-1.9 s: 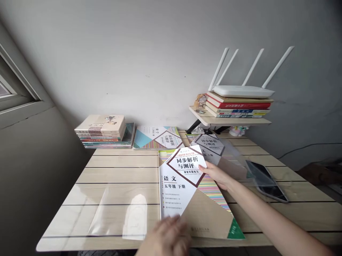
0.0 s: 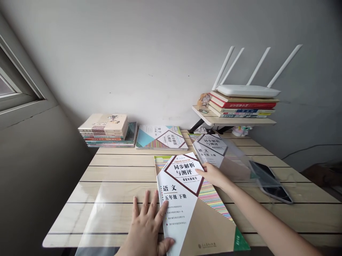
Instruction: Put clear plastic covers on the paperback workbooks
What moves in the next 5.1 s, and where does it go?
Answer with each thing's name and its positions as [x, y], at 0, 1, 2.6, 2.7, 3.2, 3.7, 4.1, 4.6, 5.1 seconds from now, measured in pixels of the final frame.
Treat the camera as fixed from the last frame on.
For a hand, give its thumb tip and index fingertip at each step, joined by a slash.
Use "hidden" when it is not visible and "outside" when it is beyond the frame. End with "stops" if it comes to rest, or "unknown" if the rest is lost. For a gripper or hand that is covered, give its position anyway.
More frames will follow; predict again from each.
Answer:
white and tan Chinese workbook with a green corner: [192, 203] [189, 207] [168, 182] [168, 182] [165, 181] [166, 181] [169, 182] [169, 182] [173, 179]
clear plastic book cover: [128, 217] [126, 218] [167, 150] [165, 150] [162, 146] stops
left hand: [171, 243]/[168, 202] [112, 197]/[100, 185] [143, 151]/[143, 149] [138, 165]/[140, 165] [139, 169]/[143, 165] [137, 167]/[143, 172] [137, 165]/[137, 168] [134, 156]/[133, 159] [140, 177]/[135, 177]
right hand: [195, 170]/[198, 169] [195, 171]/[196, 170] [210, 202]/[222, 208] [201, 197]/[205, 193] [165, 216]/[160, 199] unknown

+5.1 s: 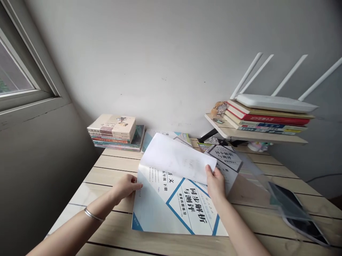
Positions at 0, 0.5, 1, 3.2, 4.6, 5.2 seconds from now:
white and tan Chinese workbook with a green corner: [179, 192] [171, 209] [171, 212] [171, 220] [174, 203] [174, 205]
clear plastic book cover: [174, 153] [174, 153] hidden [161, 177] [172, 156] [174, 157]
left hand: [145, 185]/[138, 184] [131, 211]/[127, 212] unknown
right hand: [206, 165]/[204, 165] [199, 176]/[202, 183] [194, 181]/[201, 189] [195, 179]/[203, 187] [204, 168]/[205, 169] [204, 168]/[210, 161]

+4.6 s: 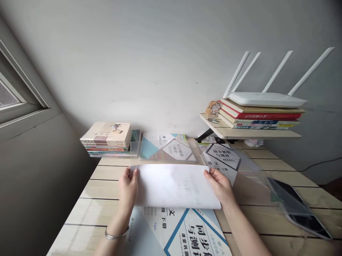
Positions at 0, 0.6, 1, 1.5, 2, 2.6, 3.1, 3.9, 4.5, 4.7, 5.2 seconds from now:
white and tan Chinese workbook with a green corner: [176, 213] [176, 216] [174, 221] [172, 231] [174, 234] [171, 236] [172, 236] [175, 230] [173, 228] [174, 228] [176, 229]
clear plastic book cover: [171, 160] [172, 161] [170, 163] [172, 172] [171, 175] [165, 175] [172, 180] [168, 175] [167, 175] [168, 172] [170, 171]
left hand: [137, 170]/[134, 176] [139, 171]/[136, 171] [139, 172]/[136, 173] [137, 171]/[141, 174] [130, 169]/[139, 167] [128, 170]/[139, 171] [141, 190]/[140, 184] [140, 188]/[135, 172] [141, 185]/[137, 182] [140, 186]/[138, 184] [138, 182]/[133, 180]
right hand: [203, 172]/[204, 173] [204, 172]/[208, 164] [161, 179]/[162, 167] [151, 190]/[154, 192] [153, 187]/[159, 197] [154, 185]/[158, 196] [154, 185]/[157, 193] [198, 176]/[199, 174] [205, 178]/[201, 167] [205, 177]/[203, 167] [210, 182]/[208, 170]

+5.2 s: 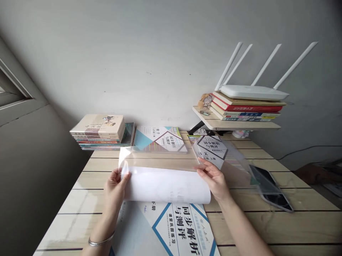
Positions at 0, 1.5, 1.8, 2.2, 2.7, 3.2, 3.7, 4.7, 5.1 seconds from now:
left hand: [130, 172]/[126, 170] [125, 171]/[122, 180] [124, 173]/[123, 181] [122, 173]/[123, 181] [123, 176]/[123, 181] [123, 173]/[122, 180] [125, 174]/[123, 179] [181, 171]/[183, 166] [192, 171]/[194, 169]
right hand: [198, 170]/[197, 159] [199, 169]/[200, 168] [202, 169]/[203, 171] [204, 171]/[205, 173] [201, 170]/[198, 164] [198, 168]/[197, 161] [201, 170]/[197, 163] [199, 166]/[198, 169] [200, 168]/[198, 169]

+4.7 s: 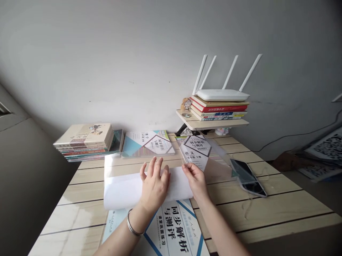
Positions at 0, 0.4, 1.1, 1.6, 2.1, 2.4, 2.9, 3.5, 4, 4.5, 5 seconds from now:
clear plastic book cover: [144, 165] [145, 166] [146, 165] [144, 166] [145, 164] [145, 164] [149, 163] [153, 164] [154, 161] [154, 158] [152, 159]
left hand: [166, 173]/[168, 167] [176, 172]/[178, 169] [177, 171]/[178, 168] [178, 172]/[179, 169] [177, 174]/[179, 172] [173, 175]/[176, 171] [99, 187]/[103, 189] [109, 182]/[112, 193] [111, 177]/[113, 183] [111, 178]/[113, 186] [114, 176]/[115, 181]
right hand: [183, 166]/[183, 169] [183, 167]/[182, 169] [187, 175]/[184, 180] [188, 174]/[186, 178] [187, 172]/[185, 176] [187, 172]/[184, 174] [188, 173]/[186, 174] [189, 175]/[188, 176] [189, 173]/[189, 175] [189, 173]/[189, 175] [186, 170]/[187, 174]

